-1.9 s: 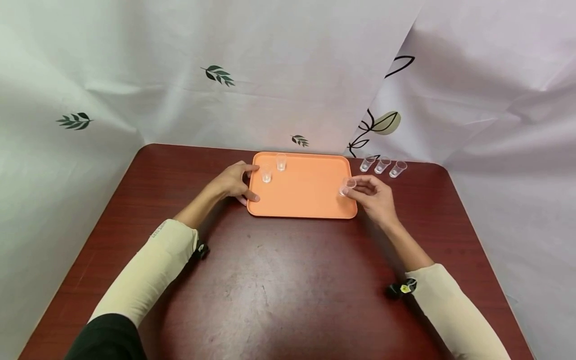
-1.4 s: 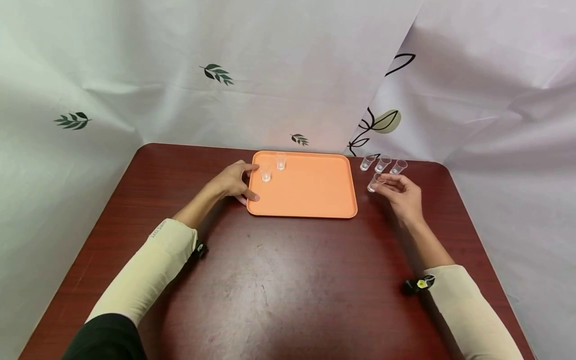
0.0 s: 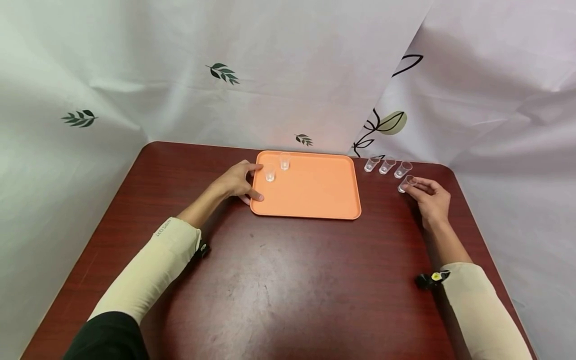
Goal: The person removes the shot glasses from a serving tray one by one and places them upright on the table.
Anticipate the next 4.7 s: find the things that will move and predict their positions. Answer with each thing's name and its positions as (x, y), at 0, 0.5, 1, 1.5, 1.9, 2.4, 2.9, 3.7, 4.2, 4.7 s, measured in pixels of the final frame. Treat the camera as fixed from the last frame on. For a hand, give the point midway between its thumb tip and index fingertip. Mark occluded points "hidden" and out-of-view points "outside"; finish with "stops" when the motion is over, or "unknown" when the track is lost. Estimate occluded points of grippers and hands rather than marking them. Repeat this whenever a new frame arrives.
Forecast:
right hand: (407, 182) (411, 186) (411, 191) (403, 191) (390, 191) (366, 187) (346, 182) (323, 181) (311, 178) (301, 174)

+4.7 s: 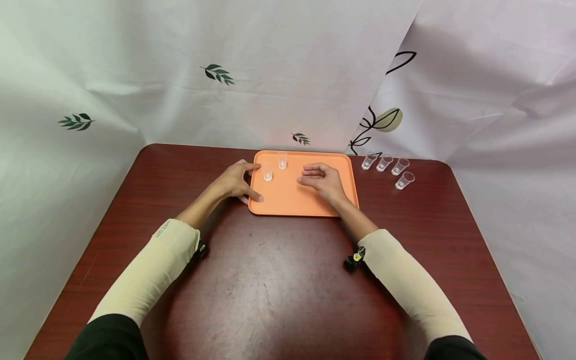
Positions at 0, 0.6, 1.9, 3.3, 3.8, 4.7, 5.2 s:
clear shot glass: (283, 161) (283, 161) (284, 163) (305, 178) (316, 181) (334, 185) (347, 184)
right hand: (298, 173) (286, 166) (278, 160) (299, 174) (311, 177) (332, 180) (345, 178)

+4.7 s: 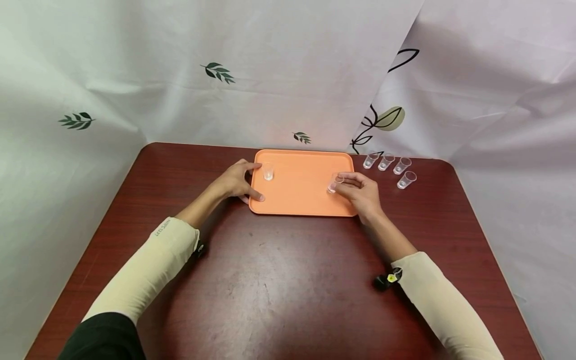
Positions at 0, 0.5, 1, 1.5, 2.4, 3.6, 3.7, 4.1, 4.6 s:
clear shot glass: (335, 184) (348, 183) (364, 179) (377, 179) (387, 177) stops
right hand: (333, 179) (346, 178) (362, 176) (377, 174) (389, 173) (373, 182) (370, 181) (354, 178) (332, 177)

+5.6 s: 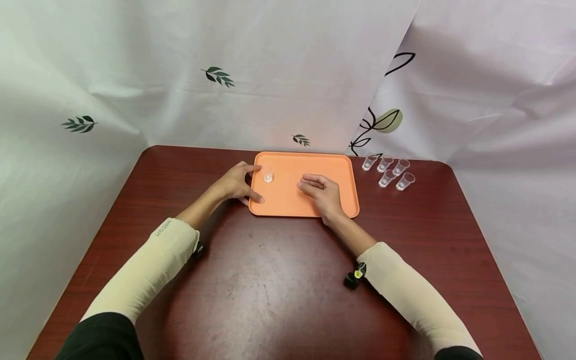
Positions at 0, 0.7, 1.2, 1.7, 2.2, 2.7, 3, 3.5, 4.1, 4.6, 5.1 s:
clear shot glass: (268, 175) (268, 175) (268, 175) (268, 174) (269, 174) (275, 178) (280, 181) (294, 187) (311, 189) (330, 187) (355, 176)
right hand: (296, 179) (280, 177) (267, 174) (262, 170) (262, 171) (269, 175) (273, 178) (287, 183) (306, 184) (326, 181) (354, 171)

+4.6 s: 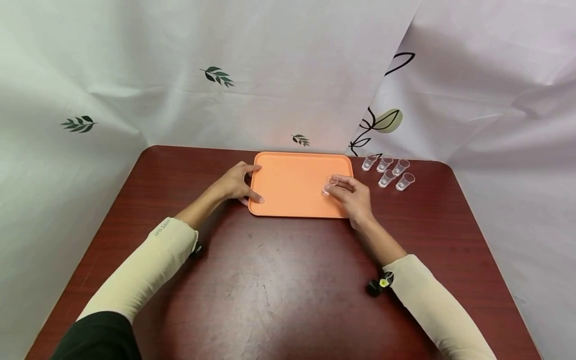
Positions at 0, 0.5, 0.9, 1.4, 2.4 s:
clear shot glass: (329, 187) (355, 176) (368, 176) stops
right hand: (326, 181) (354, 171) (368, 169) (369, 171) (372, 181)

